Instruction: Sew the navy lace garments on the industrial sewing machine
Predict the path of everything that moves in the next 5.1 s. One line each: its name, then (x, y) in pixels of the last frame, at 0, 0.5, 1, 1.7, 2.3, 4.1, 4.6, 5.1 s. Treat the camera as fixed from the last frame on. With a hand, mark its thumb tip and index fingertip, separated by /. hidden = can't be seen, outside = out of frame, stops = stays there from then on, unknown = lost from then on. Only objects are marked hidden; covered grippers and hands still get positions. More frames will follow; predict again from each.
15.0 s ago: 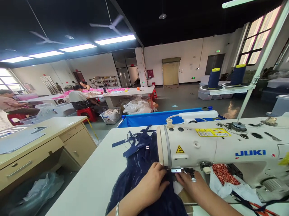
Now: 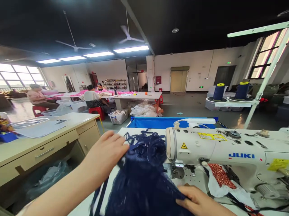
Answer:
navy lace garment: (142, 186) (148, 168) (148, 168) (151, 171) (146, 169) (144, 172) (146, 169) (146, 169)
left hand: (126, 149)/(122, 157) (164, 153)/(172, 149) (145, 193)/(137, 200) (150, 148)/(154, 147) (160, 156)/(165, 153) (165, 172)/(176, 171) stops

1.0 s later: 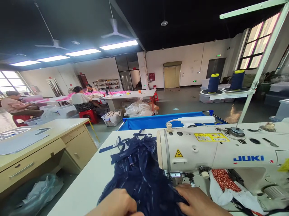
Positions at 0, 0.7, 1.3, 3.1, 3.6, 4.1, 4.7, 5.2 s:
left hand: (136, 215)/outside (143, 154)/(147, 152) (154, 162)/(160, 158) (161, 182)/(174, 179) (162, 182)/(175, 179) (162, 183)/(172, 179) (164, 182)/(170, 179) (163, 183)/(170, 179)
right hand: (182, 205)/(177, 205) (181, 206)/(177, 203) (176, 187)/(176, 189) (179, 181)/(176, 182) stops

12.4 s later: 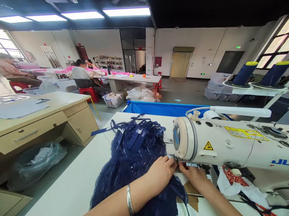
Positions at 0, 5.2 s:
navy lace garment: (135, 165) (147, 161)
left hand: (173, 172)/(174, 166) (157, 128)/(159, 129)
right hand: (191, 167)/(180, 162) (175, 182)/(166, 170)

